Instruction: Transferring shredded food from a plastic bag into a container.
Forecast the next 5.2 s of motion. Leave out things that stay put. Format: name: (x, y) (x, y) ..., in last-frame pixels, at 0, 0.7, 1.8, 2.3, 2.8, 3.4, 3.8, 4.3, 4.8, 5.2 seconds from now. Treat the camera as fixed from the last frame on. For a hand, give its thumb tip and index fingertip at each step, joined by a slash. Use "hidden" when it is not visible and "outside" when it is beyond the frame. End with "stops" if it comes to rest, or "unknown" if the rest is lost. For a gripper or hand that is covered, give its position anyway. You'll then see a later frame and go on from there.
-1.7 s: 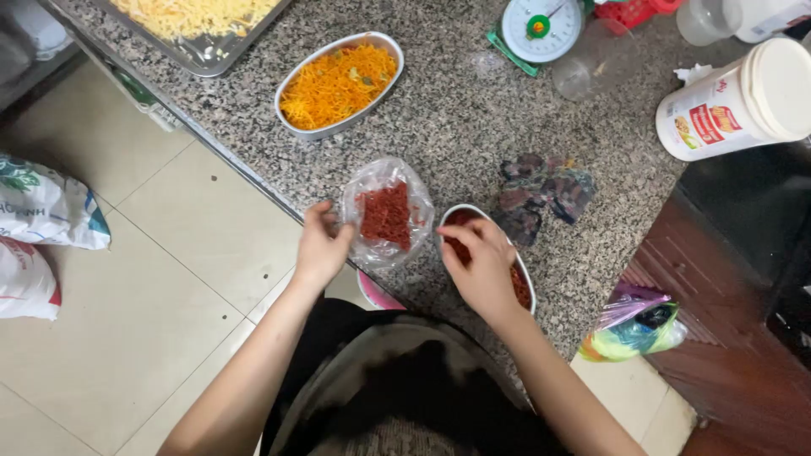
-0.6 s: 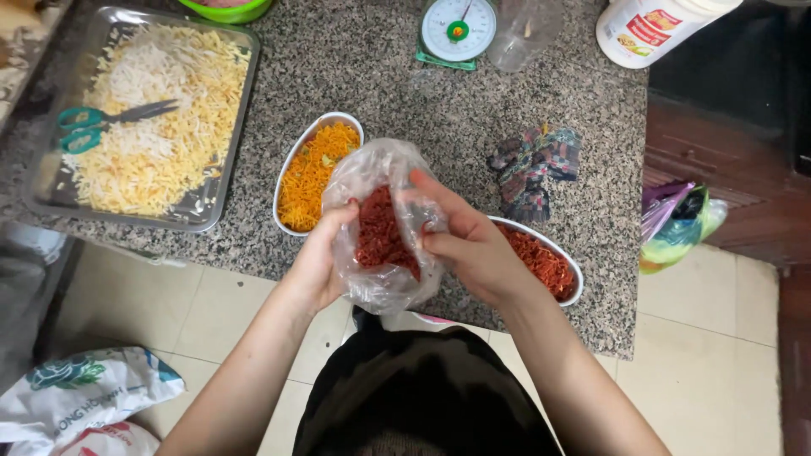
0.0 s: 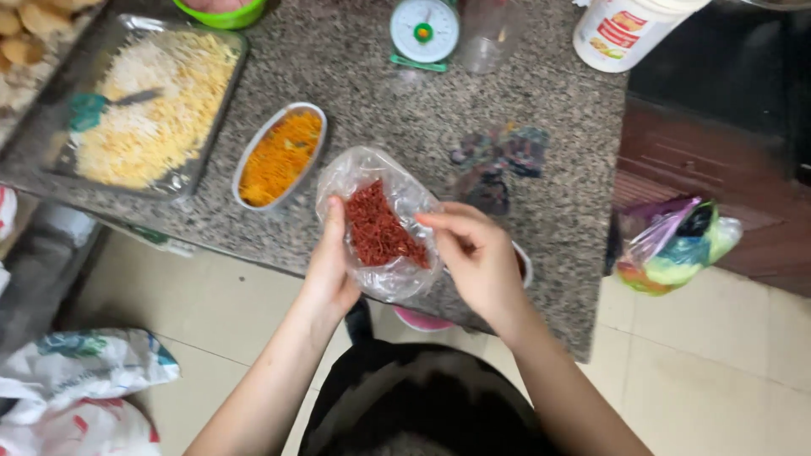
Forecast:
clear plastic bag of red shredded food: (379, 225) (390, 239) (319, 196) (336, 198) stops
left hand: (330, 202)/(377, 194) (360, 244)/(376, 226) (290, 196)/(265, 190) (397, 238)/(384, 228) (427, 224)/(420, 234) (456, 225)/(452, 225) (449, 225)/(452, 224) (448, 226)/(446, 226) (446, 220)/(447, 220) (430, 231)/(427, 227)
right hand: (441, 232)/(424, 219) (436, 279)/(442, 264) (448, 202)/(441, 202) (465, 219)/(460, 221) (480, 222)/(474, 221) (463, 221)/(461, 216) (466, 210)/(457, 212) (458, 221)/(455, 216) (451, 213)/(449, 211) (450, 226)/(458, 225)

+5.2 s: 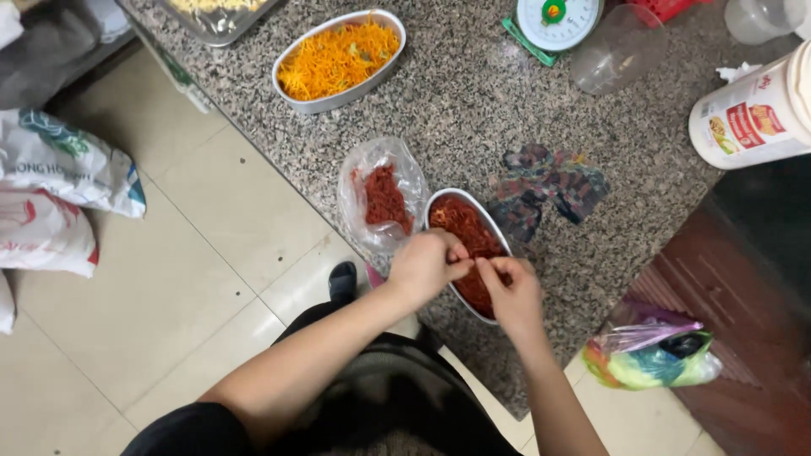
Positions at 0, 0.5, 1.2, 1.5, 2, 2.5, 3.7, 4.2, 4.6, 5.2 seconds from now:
clear plastic bag of red shredded food: (383, 195) (383, 195) (367, 190) (368, 187) (370, 190) (370, 190) (370, 190) (366, 197) (371, 205) (370, 193)
left hand: (462, 263)/(461, 257) (458, 253)/(461, 247) (335, 182)/(334, 161) (331, 178)/(328, 159) (409, 207)/(411, 205) (470, 263)/(467, 261) (472, 261)/(471, 246) (353, 172)/(328, 140) (354, 172)/(334, 141) (431, 220)/(429, 215)
right hand: (484, 264)/(491, 266) (485, 249)/(492, 246) (344, 180)/(354, 167) (350, 172)/(357, 163) (428, 209)/(426, 204) (485, 261)/(481, 256) (497, 267)/(501, 264) (374, 194)/(374, 183) (375, 185)/(380, 179) (439, 226)/(449, 218)

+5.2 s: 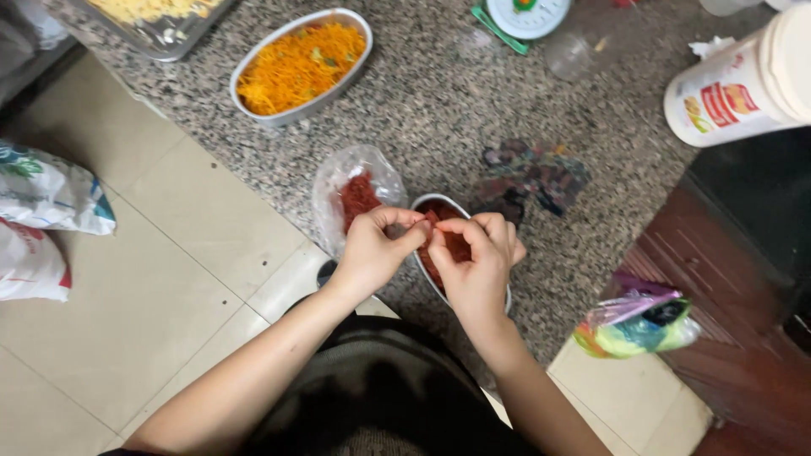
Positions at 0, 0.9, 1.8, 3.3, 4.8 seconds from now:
left hand: (425, 229)/(423, 222) (473, 275)/(474, 266) (490, 317)/(484, 308) (487, 312)/(482, 305) (483, 292)/(482, 281)
right hand: (433, 237)/(444, 228) (517, 287)/(519, 280) (509, 309)/(517, 303) (498, 300)/(491, 293) (494, 293)/(495, 287)

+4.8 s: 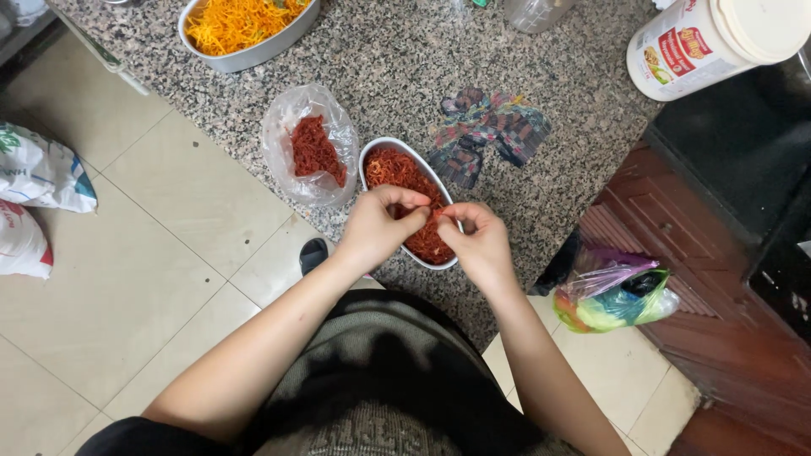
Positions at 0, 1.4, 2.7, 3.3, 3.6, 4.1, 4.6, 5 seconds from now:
clear plastic bag of red shredded food: (310, 146) (316, 153) (349, 145) (349, 152) (307, 149) (303, 126) stops
left hand: (424, 214)/(425, 206) (299, 167)/(237, 152) (296, 130)/(335, 120) (293, 140)/(331, 130) (263, 143)/(301, 133) (246, 129)/(269, 120) (305, 151)/(278, 132) (407, 213)/(403, 207)
right hand: (440, 222)/(442, 218) (382, 178)/(396, 162) (395, 174)/(389, 156) (379, 194)/(387, 170) (405, 193)/(417, 175) (421, 215)/(433, 212) (419, 218)/(433, 216) (414, 226)/(424, 218)

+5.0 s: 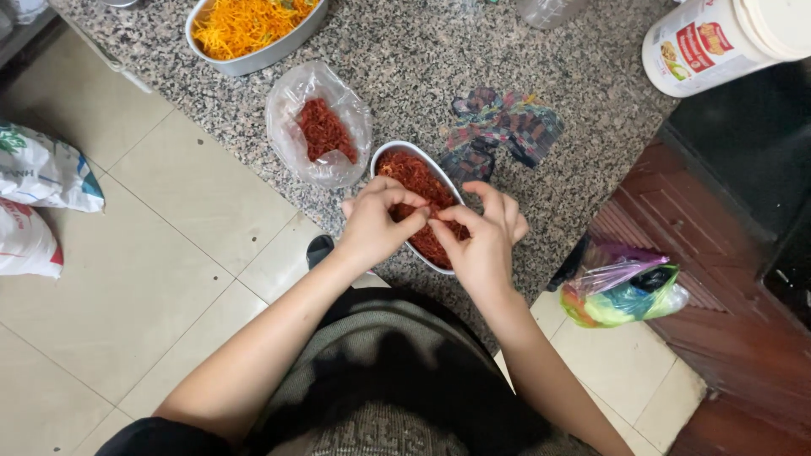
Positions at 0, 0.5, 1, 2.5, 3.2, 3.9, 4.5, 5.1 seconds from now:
right hand: (432, 227)/(442, 220) (443, 226)/(450, 218) (443, 228)/(448, 218) (449, 225)/(454, 221) (464, 217)/(462, 218) (457, 216)/(454, 217) (463, 214)/(456, 213) (459, 210)/(461, 215)

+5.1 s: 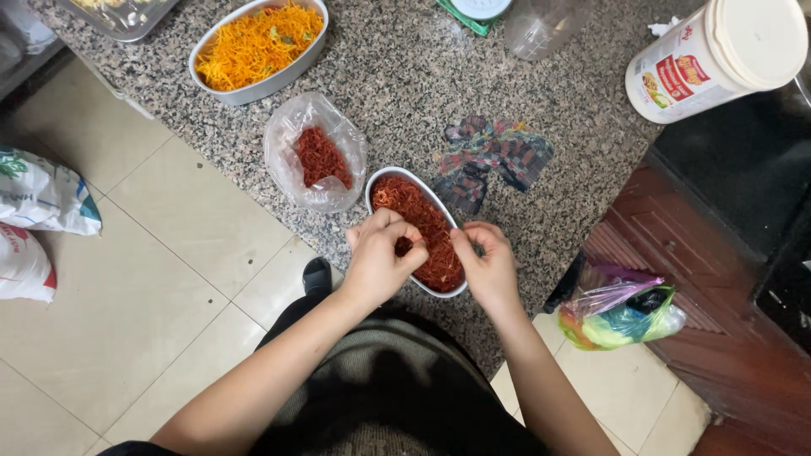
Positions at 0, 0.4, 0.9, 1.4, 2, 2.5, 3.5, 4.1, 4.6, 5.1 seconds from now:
clear plastic bag of red shredded food: (316, 153) (316, 153) (323, 153) (331, 152) (333, 153) (327, 157) stops
left hand: (423, 252)/(417, 246) (419, 239)/(417, 227) (309, 170)/(268, 173) (306, 175)/(301, 167) (296, 162)/(259, 129) (399, 199)/(395, 193) (438, 237)/(440, 233) (456, 248)/(447, 244) (432, 231)/(435, 230) (434, 236)/(420, 238)
right hand: (456, 235)/(458, 240) (446, 244)/(455, 249) (412, 224)/(417, 211) (313, 164)/(319, 156) (335, 160)/(342, 154) (415, 200)/(418, 194) (466, 242)/(466, 235) (465, 248)/(468, 240) (469, 249)/(474, 244) (460, 254)/(462, 246)

